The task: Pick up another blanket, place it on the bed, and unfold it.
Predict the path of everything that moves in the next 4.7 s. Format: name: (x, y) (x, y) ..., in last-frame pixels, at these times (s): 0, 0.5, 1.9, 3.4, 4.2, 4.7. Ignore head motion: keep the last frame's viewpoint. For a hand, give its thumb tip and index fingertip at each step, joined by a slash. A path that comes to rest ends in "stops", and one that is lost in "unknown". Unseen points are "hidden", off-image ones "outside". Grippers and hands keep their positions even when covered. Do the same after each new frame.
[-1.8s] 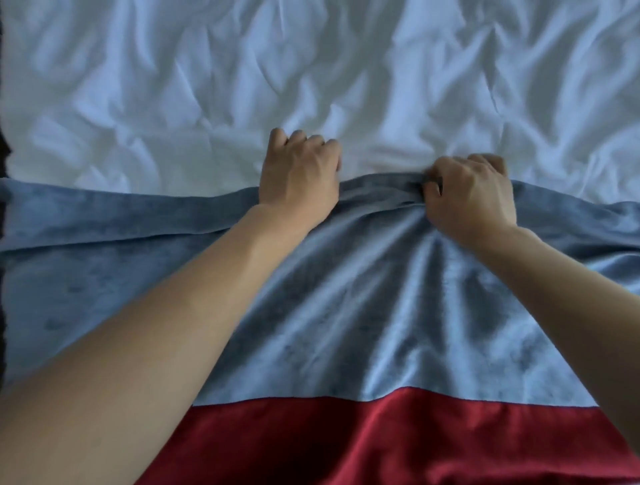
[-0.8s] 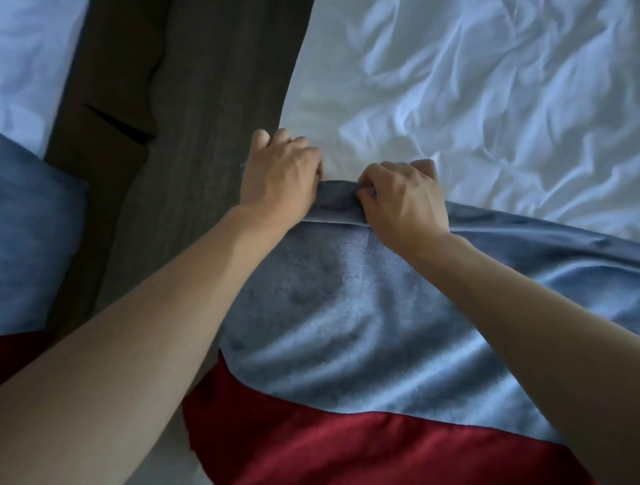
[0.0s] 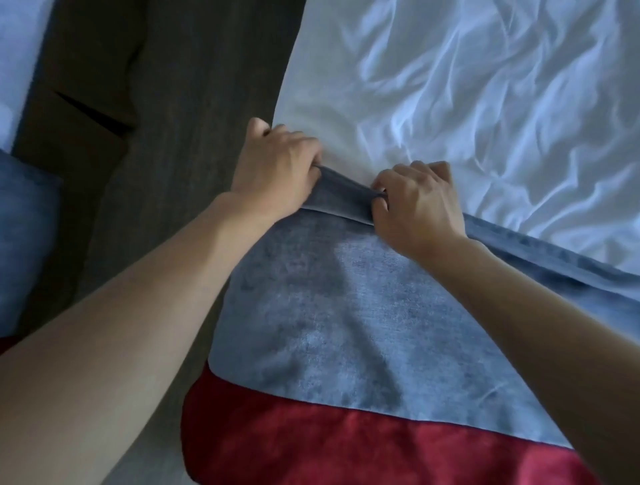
blue blanket with red stripe: (600, 375) (609, 364) (631, 386) outside outside outside
left hand: (318, 163)/(312, 167) (377, 166)/(377, 163) outside outside outside outside
right hand: (388, 196)/(382, 194) (422, 188)/(421, 189) outside outside outside outside

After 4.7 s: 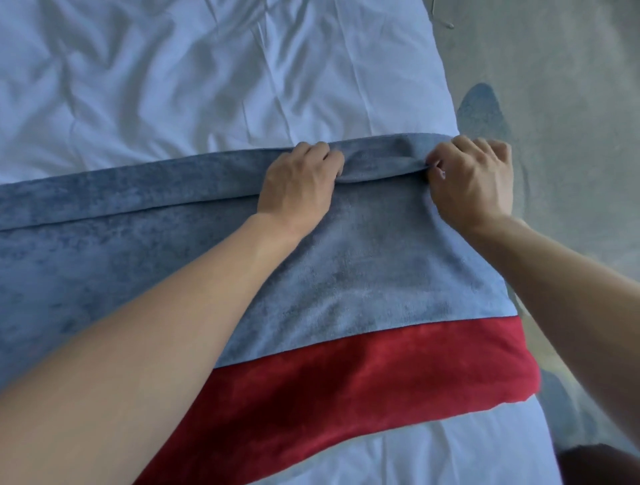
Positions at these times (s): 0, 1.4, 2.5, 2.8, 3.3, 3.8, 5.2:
blue blanket with red stripe: (80, 315) (163, 285) (205, 286) (178, 294) (124, 320) outside (57, 321)
left hand: (318, 178)/(328, 175) (414, 179)/(406, 142) (459, 190)/(469, 159) (431, 253)/(441, 212) (409, 380)/(425, 330) (222, 478)/(232, 419) (1, 271)/outside
right hand: (446, 170)/(439, 170) (434, 200)/(461, 167) (432, 223)/(461, 196) (435, 268)/(466, 240) (447, 345)/(473, 314) (241, 436)/(260, 384) (29, 258)/(31, 204)

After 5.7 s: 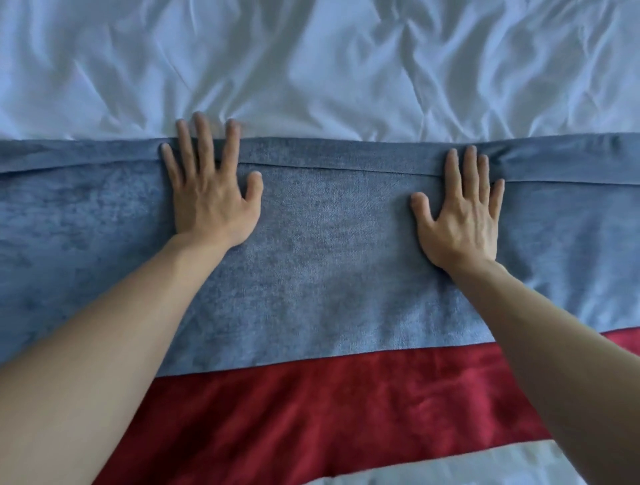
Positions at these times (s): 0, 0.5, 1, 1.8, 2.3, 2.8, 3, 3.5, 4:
blue blanket with red stripe: (360, 275) (365, 274) (373, 266) (380, 264) (394, 245) (487, 231) (500, 230) (499, 232) (476, 231)
left hand: (252, 174)/(226, 121) (331, 213)/(331, 161) (333, 179)/(318, 129) (453, 226)/(461, 183) (568, 196)/(576, 154) outside outside outside outside
right hand: (420, 191)/(461, 150) (381, 205)/(402, 156) (436, 181)/(464, 136) (470, 201)/(476, 169) (577, 183)/(595, 143) outside outside outside outside

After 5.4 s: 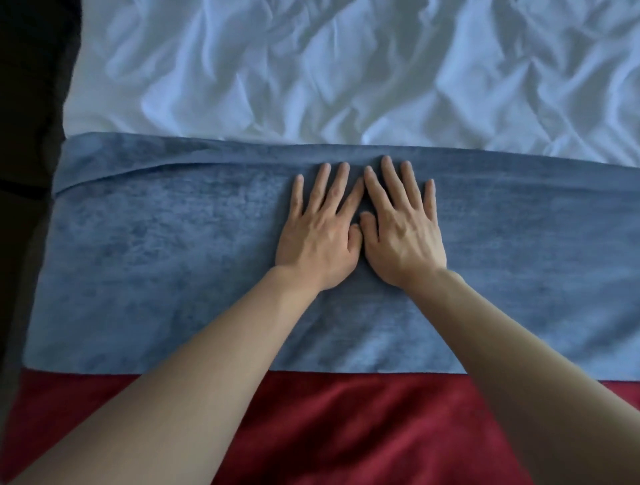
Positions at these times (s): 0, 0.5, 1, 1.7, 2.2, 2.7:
blue blanket with red stripe: (475, 300) (412, 284) (390, 273) (314, 275) (327, 280) (440, 317)
left hand: (352, 224)/(357, 178) (206, 219)/(193, 173) (159, 199)/(144, 159) (92, 212)/(80, 179) (99, 208)/(93, 166) (240, 261)/(241, 209)
right hand: (369, 211)/(373, 169) (218, 208)/(218, 166) (179, 192)/(183, 152) (102, 211)/(104, 177) (118, 217)/(123, 172) (276, 239)/(281, 187)

